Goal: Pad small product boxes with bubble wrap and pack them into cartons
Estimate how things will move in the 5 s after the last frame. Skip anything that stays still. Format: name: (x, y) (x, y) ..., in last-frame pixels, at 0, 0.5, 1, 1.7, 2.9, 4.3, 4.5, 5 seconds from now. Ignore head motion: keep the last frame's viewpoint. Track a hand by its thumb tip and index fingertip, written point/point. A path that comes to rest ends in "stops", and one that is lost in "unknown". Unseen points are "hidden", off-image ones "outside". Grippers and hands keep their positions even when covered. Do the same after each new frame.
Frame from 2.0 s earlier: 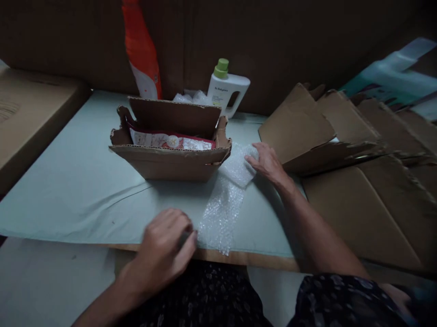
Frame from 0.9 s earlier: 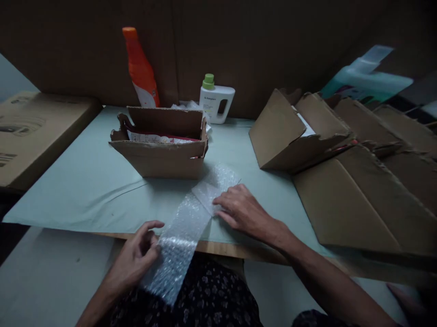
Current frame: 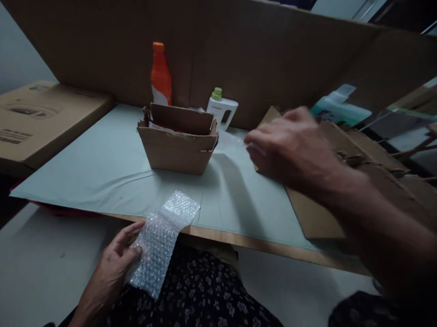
bubble wrap strip: (162, 241) (159, 264) (237, 205) (220, 182) (219, 189) (218, 188) (220, 189) (219, 198)
bubble wrap strip: (234, 143) (216, 196) (220, 166) (220, 166) (222, 187) (220, 185) (222, 186) (220, 194)
left hand: (146, 241)/(144, 224) (144, 249)/(146, 243) (216, 222)/(230, 223) (210, 194)/(213, 188) (201, 202)/(206, 198) (206, 195)/(203, 186) (204, 199)/(196, 190) (220, 203)/(214, 196)
right hand: (254, 142)/(251, 149) (211, 228)/(209, 219) (254, 180)/(252, 169) (226, 168)/(222, 160) (237, 206)/(233, 202) (223, 207)/(220, 197) (226, 201)/(221, 193) (225, 204)/(217, 194)

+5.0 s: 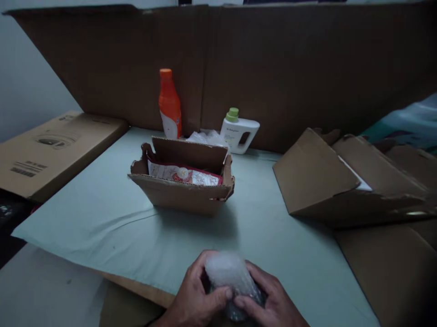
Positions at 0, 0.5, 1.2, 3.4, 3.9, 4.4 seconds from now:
open carton with red-and-white pouch: (184, 182) (187, 190) (186, 178) (73, 114) (85, 103) (93, 109)
bubble wrap strip: (231, 280) (212, 130) (177, 177) hidden hidden hidden
bubble wrap strip: (231, 282) (211, 130) (177, 177) hidden hidden hidden
left hand: (231, 293)/(224, 263) (149, 202)/(160, 198) (138, 197)/(115, 171) (84, 136)/(57, 125) unknown
right hand: (239, 294)/(229, 262) (216, 142)/(223, 134) (247, 166)/(249, 163) unknown

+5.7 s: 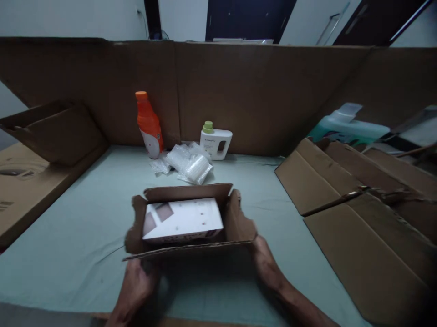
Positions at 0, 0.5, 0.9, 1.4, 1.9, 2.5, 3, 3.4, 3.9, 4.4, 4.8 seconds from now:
open carton with white product box: (190, 223) (153, 195) (149, 198) (155, 197) (153, 191) stops
bubble wrap strip: (197, 169) (200, 165) (229, 192) (240, 211) (230, 216) (233, 234) (223, 252) (222, 244) (222, 238) (222, 237) (221, 245)
left hand: (159, 252)/(154, 234) (141, 222)/(133, 212) (137, 224)/(131, 216) (139, 220)/(128, 211) (170, 250)/(168, 237) (216, 262)/(224, 260) (221, 319)/(228, 326) (218, 313)/(226, 323) (213, 264)/(217, 247) (207, 274)/(217, 271) (207, 266)/(211, 251)
right hand: (242, 230)/(224, 215) (208, 169)/(196, 162) (249, 179)/(245, 179) (193, 235)/(193, 202) (238, 218)/(236, 209) (242, 209)/(238, 213) (224, 186)/(221, 183) (232, 233)/(222, 221) (234, 252)/(230, 237) (233, 280)/(226, 272) (233, 290)/(229, 275)

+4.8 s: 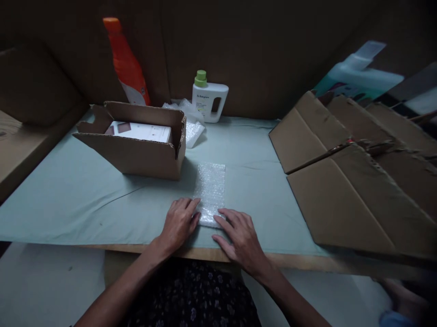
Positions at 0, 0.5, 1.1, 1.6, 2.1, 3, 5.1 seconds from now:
open carton with white product box: (139, 143) (139, 143) (139, 143) (139, 143) (139, 143) (156, 145) (128, 162)
bubble wrap strip: (210, 195) (207, 202) (204, 209) (198, 222) (194, 189) (199, 129) (162, 138)
left hand: (196, 212)/(200, 201) (194, 217)/(200, 207) (194, 215)/(197, 205) (195, 223)/(194, 214) (172, 202)/(166, 189) (137, 173)/(120, 151) (121, 201)/(103, 189)
right hand: (217, 228)/(215, 217) (219, 228)/(215, 215) (215, 227)/(210, 215) (211, 223)/(208, 214) (206, 189)/(205, 183) (195, 123)/(195, 130) (168, 175)/(171, 155)

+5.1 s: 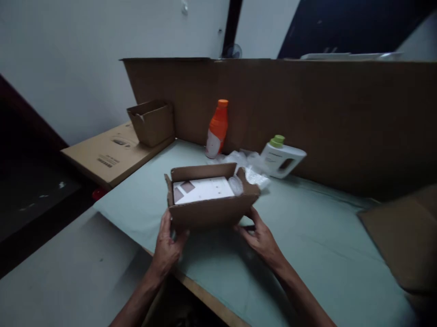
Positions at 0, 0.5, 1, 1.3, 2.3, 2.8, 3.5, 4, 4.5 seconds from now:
open carton with white product box: (208, 198) (132, 153) (119, 143) (123, 138) (123, 141) (121, 141) (125, 143) stops
open carton with red snack bag: (434, 242) (434, 242) (434, 242) (434, 242) (434, 242) (434, 242) (434, 242) outside (336, 242)
left hand: (185, 228)/(174, 209) (127, 178)/(115, 173) (114, 164)/(98, 151) (122, 158)/(105, 149) (124, 161)/(102, 151) (119, 162)/(104, 151) (180, 212)/(181, 202) (214, 251)/(216, 238) (212, 245)/(207, 221)
right hand: (234, 222)/(238, 203) (159, 160)/(163, 142) (134, 153)/(145, 136) (139, 164)/(140, 151) (137, 152)/(140, 140) (132, 154)/(136, 143) (195, 225)/(194, 216) outside (340, 245)/(340, 242)

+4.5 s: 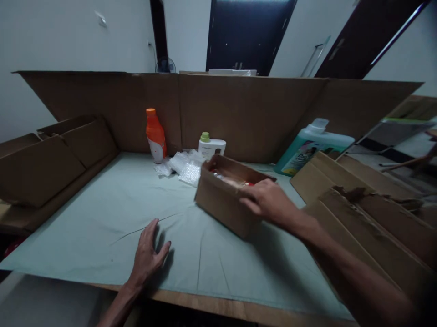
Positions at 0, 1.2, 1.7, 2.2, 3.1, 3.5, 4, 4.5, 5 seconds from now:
open carton with red snack bag: (231, 197) (191, 208) (190, 208) (194, 209) (155, 194) (153, 195) (157, 195) (163, 192) (192, 172)
bubble wrap strip: (191, 174) (191, 174) (191, 174) (191, 174) (210, 176) (219, 219) stops
clear bubble wrap piece: hidden (197, 156) (197, 156) (197, 156) (197, 156) (197, 156) (201, 156) (242, 187) (239, 197)
left hand: (166, 240)/(158, 220) (164, 229)/(161, 217) (163, 228)/(161, 216) (165, 228)/(161, 215) (143, 216)/(138, 210) (140, 217)/(134, 209) (144, 218)/(137, 211) (155, 213)/(145, 207) (179, 193)/(165, 183)

